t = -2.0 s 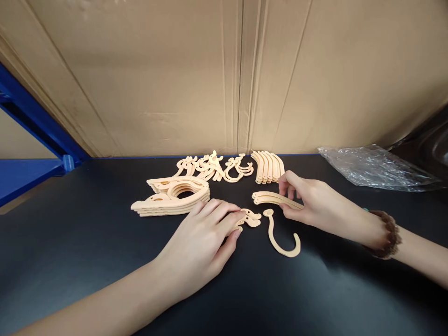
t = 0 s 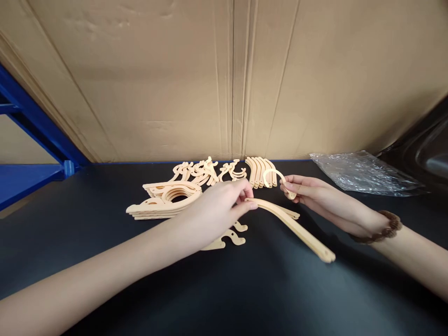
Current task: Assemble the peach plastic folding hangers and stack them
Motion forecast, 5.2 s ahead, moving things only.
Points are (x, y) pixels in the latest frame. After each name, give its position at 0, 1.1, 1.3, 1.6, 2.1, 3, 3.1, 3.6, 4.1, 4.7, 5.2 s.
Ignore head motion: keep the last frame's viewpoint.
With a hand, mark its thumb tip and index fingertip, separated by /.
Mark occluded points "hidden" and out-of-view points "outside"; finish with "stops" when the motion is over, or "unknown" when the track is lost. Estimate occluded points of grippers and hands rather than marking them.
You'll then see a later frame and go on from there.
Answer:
peach plastic hanger hook: (279, 174) (263, 207) (259, 214) (260, 211) (262, 206) (261, 210) (261, 210) (264, 208) (266, 201) (261, 206) (260, 209)
long peach hanger arm: (290, 222) (146, 229) (162, 223) (173, 232) (192, 226) (192, 230) (192, 229) (187, 231) (225, 243) (231, 245) (189, 229)
left hand: (253, 202)/(248, 207) (219, 229)/(218, 245) (221, 240)/(215, 258) (226, 255)/(236, 260) (244, 254)/(250, 250) (246, 265)/(249, 256) (248, 261)/(250, 252) (242, 253)/(256, 240) (241, 245)/(236, 245) (241, 247)/(238, 248) (243, 255)/(240, 258)
right hand: (280, 183)/(288, 194) (260, 222)/(267, 229) (256, 229)/(258, 231) (255, 227)/(257, 224) (260, 222)/(258, 218) (252, 227)/(258, 225) (253, 226)/(260, 224) (251, 231)/(262, 228) (257, 211)/(253, 196) (256, 220)/(247, 201) (253, 224)/(247, 207)

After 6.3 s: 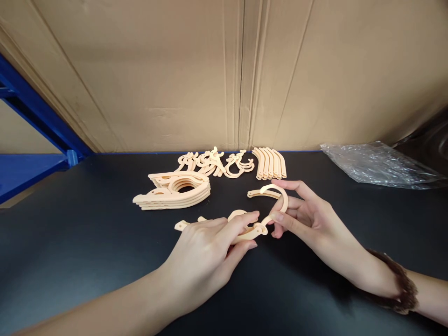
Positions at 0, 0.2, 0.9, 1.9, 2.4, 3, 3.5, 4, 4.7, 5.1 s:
peach plastic hanger hook: (284, 197) (284, 198) (240, 181) (247, 194) (251, 193) (251, 193) (259, 198) (247, 202) (254, 231) (268, 221)
long peach hanger arm: (239, 237) (240, 238) (227, 225) (207, 270) (217, 262) (164, 248) (154, 244) (173, 238) (265, 261) (276, 243)
long peach hanger arm: (272, 194) (272, 194) (275, 195) (277, 235) (275, 241) (276, 243) (279, 241) (261, 211) (259, 217) (267, 208)
left hand: (250, 237)/(256, 217) (249, 237)/(256, 214) (245, 226)/(247, 214) (252, 220)/(262, 222) (255, 226)/(258, 242) (246, 242)/(243, 240) (248, 244)/(233, 253) (258, 263)/(236, 275) (248, 263)/(247, 265) (242, 248)/(257, 242)
right hand: (273, 209)/(271, 187) (273, 214)/(269, 188) (279, 197)/(277, 196) (274, 244)/(289, 238) (275, 249)/(288, 246) (272, 249)/(305, 260) (272, 243)/(284, 241) (278, 254)/(258, 239) (271, 240)/(283, 242) (276, 248)/(296, 246)

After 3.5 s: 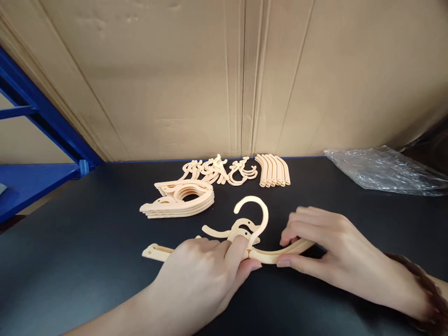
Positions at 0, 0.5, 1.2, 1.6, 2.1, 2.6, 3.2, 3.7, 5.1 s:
peach plastic hanger hook: (263, 207) (251, 212) (259, 241) (273, 230) (285, 210) (282, 212) (281, 212) (279, 203) hidden
long peach hanger arm: (161, 254) (179, 248) (271, 273) (282, 254) (288, 227) (283, 227) (282, 228) (324, 276) (325, 266)
long peach hanger arm: (285, 252) (266, 221) (264, 226) (271, 217) (281, 200) (279, 202) (278, 202) (279, 192) (288, 175)
wavy peach hanger end piece: (201, 238) (201, 238) (201, 238) (201, 238) (201, 238) (239, 252) (225, 244) (223, 240) (232, 244)
left hand: (253, 255)/(238, 263) (264, 275)/(242, 286) (253, 275)/(252, 276) (247, 259)/(262, 253) (240, 249)/(253, 243) (233, 246)/(239, 260) (229, 240)/(227, 248) (225, 240)/(229, 237) (237, 243)/(225, 269)
right hand: (277, 254)/(289, 252) (284, 266)/(263, 250) (276, 250)/(289, 253) (282, 259)/(302, 256) (291, 244)/(315, 232) (289, 243)/(308, 234) (286, 233)/(301, 237) (285, 219)/(281, 223) (283, 200)/(285, 205)

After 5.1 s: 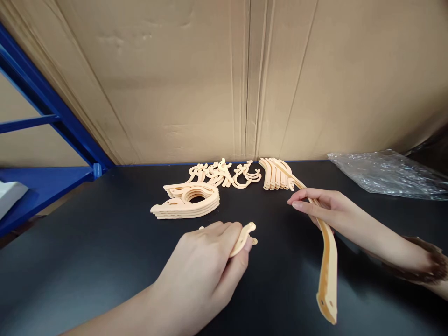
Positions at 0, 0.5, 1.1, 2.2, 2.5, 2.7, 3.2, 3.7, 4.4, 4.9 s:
peach plastic hanger hook: hidden (282, 195) (276, 231) (276, 229) (275, 233) (275, 233) (276, 235) stops
long peach hanger arm: (330, 266) (305, 276) (282, 251) (278, 249) (277, 254) (276, 254) (278, 256) (279, 259) stops
long peach hanger arm: (292, 178) (288, 188) (276, 219) (274, 216) (273, 220) (273, 221) (274, 223) stops
wavy peach hanger end piece: (239, 242) (264, 294) (240, 244) (239, 241) (237, 243) (237, 244) (239, 247) (241, 248) (240, 252) (240, 260)
left hand: (244, 241)/(233, 266) (307, 323)/(253, 306) (248, 242)/(240, 251) (254, 248)/(234, 243) (257, 255)/(227, 248) (256, 256)/(226, 249) (259, 258)/(228, 251) (260, 260)/(228, 253) (260, 260)/(229, 256) (258, 265)/(232, 258)
right hand: (288, 202)/(289, 207) (282, 218)/(282, 217) (300, 276)/(298, 262) (290, 265)/(299, 258) (287, 269)/(298, 264) (288, 272)/(297, 266) (290, 274)/(299, 266) (293, 275)/(299, 269) (294, 277)/(300, 271) (295, 278)/(298, 268)

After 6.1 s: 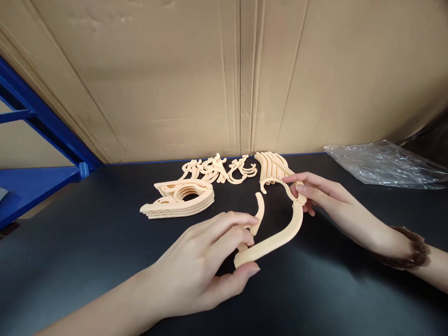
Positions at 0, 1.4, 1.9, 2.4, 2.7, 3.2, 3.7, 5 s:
peach plastic hanger hook: (274, 180) (264, 236) (251, 251) (248, 249) (243, 246) (240, 242) hidden hidden
long peach hanger arm: (275, 242) (233, 257) (244, 214) (244, 219) (244, 219) (238, 214) (229, 220) (249, 210)
long peach hanger arm: (283, 168) (285, 240) (272, 294) (219, 310) (217, 308) (216, 311) (226, 324) (255, 242)
wavy peach hanger end piece: (256, 220) (236, 219) (249, 221) (253, 226) (251, 228) (243, 220) (243, 221) hidden
wavy peach hanger end piece: (244, 236) (244, 236) (244, 236) (266, 232) (297, 231) (294, 213) (278, 225) (285, 228)
left hand: (250, 262)/(256, 253) (245, 231)/(230, 189) (235, 232)/(251, 204) (233, 225)/(253, 215) (231, 226)/(244, 225) (218, 225)/(235, 220) (254, 326)/(279, 284) (254, 249)/(255, 247)
right hand: (293, 185)/(280, 182) (314, 320)/(271, 285) (283, 261)/(252, 252) (281, 232)/(274, 229) (290, 215)/(287, 227) (289, 205)/(284, 206) (288, 224)/(283, 231) (280, 231)/(284, 245)

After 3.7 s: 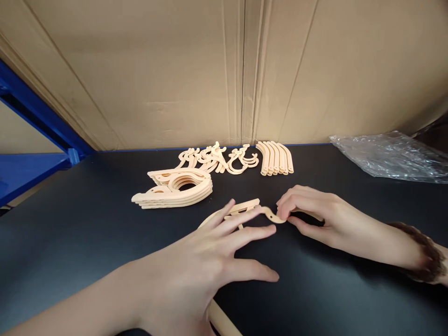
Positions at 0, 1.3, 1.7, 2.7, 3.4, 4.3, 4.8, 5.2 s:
long peach hanger arm: (227, 212) (250, 202) (251, 202) (251, 203) (254, 210) (253, 208) (239, 197) (236, 197)
long peach hanger arm: (223, 322) (255, 235) (256, 238) (256, 242) (258, 246) (253, 252) (262, 276) (260, 298)
wavy peach hanger end piece: (243, 213) hidden hidden hidden hidden (250, 218) (244, 203) (241, 203)
wavy peach hanger end piece: (281, 218) (291, 222) (293, 225) (288, 234) (291, 243) (297, 254) (278, 238) (270, 259)
left hand: (252, 324)/(281, 281) (254, 244)/(255, 241) (257, 250)/(253, 247) (253, 252)/(250, 249) (256, 257)/(253, 253) (257, 259)/(247, 258) (236, 223)/(254, 216) (229, 219)/(250, 213)
right hand: (292, 217)/(286, 225) (284, 225)/(287, 239) (288, 231)/(279, 236) (288, 238)/(274, 246) (293, 250)/(276, 245) (293, 265)/(287, 249) (306, 253)/(292, 267) (286, 312)/(279, 286)

